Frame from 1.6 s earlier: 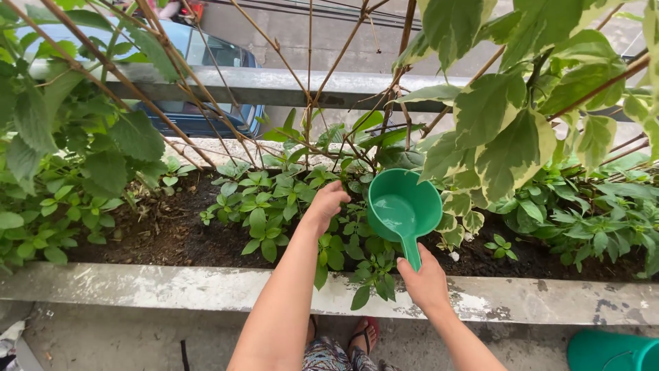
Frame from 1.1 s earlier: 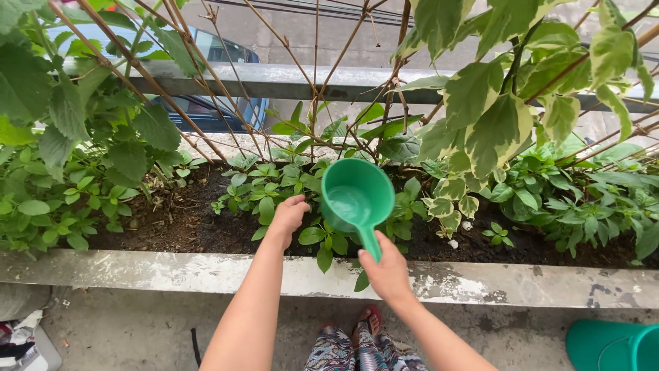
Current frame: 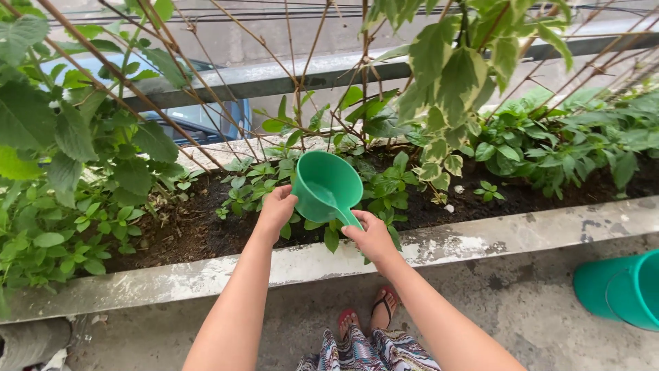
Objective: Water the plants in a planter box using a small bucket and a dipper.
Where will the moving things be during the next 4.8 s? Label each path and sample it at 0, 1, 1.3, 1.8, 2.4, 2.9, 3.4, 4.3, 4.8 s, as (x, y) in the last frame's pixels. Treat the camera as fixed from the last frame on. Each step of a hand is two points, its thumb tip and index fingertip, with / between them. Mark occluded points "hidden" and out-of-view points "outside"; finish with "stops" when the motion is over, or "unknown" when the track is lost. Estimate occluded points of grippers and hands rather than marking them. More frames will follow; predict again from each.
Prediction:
green plastic dipper: (327, 190) (499, 215) (577, 221) outside outside outside outside outside outside
left hand: (294, 198)/(290, 187) (468, 198)/(453, 202) (528, 216)/(527, 193) (633, 235)/(608, 213) outside outside outside outside outside/(653, 220)
right hand: (345, 229)/(348, 214) (538, 280)/(534, 256) (592, 282)/(582, 275) outside outside outside (650, 325)/outside outside outside

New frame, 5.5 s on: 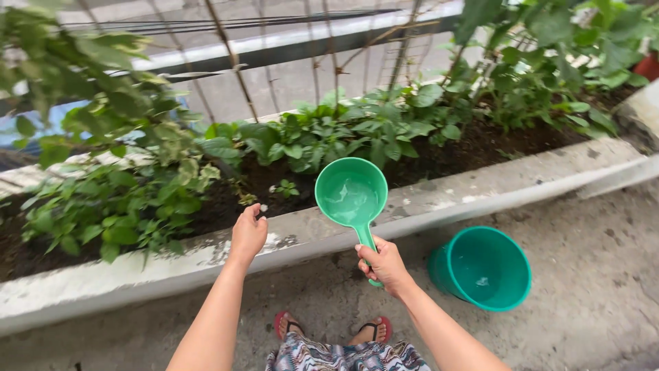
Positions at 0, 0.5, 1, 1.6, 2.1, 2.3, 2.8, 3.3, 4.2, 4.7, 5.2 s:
green plastic dipper: (351, 196) (231, 218) (133, 224) (47, 235) (17, 230) (4, 233) outside outside outside outside outside
left hand: (263, 217)/(257, 206) (161, 248)/(155, 236) (84, 259)/(79, 246) (9, 282)/outside outside outside outside outside outside outside outside
right hand: (357, 248)/(362, 254) (250, 267)/(256, 269) (162, 265)/(169, 267) (85, 263)/(95, 263) (52, 253)/(65, 253) (34, 257)/(44, 257) outside outside outside outside outside

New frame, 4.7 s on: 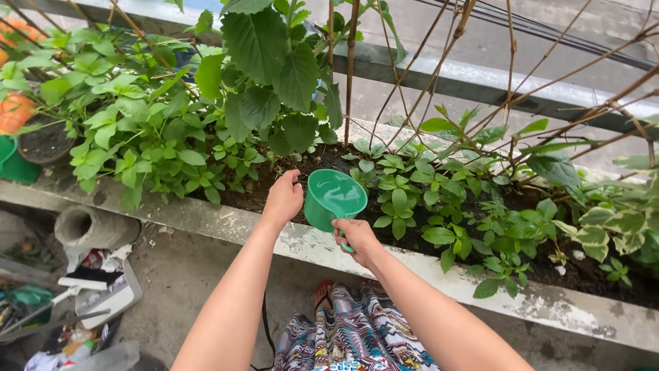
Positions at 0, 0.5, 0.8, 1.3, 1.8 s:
green plastic dipper: (334, 200) (338, 183) (342, 179) (365, 189) (383, 207)
left hand: (297, 185)/(296, 171) (309, 185)/(310, 172) (313, 185)/(314, 170) (336, 187)/(338, 172) (354, 191)/(357, 176)
right hand: (334, 222)/(338, 231) (338, 193)/(336, 195) (341, 192)/(338, 194) (360, 204)/(357, 207) (374, 224)/(371, 230)

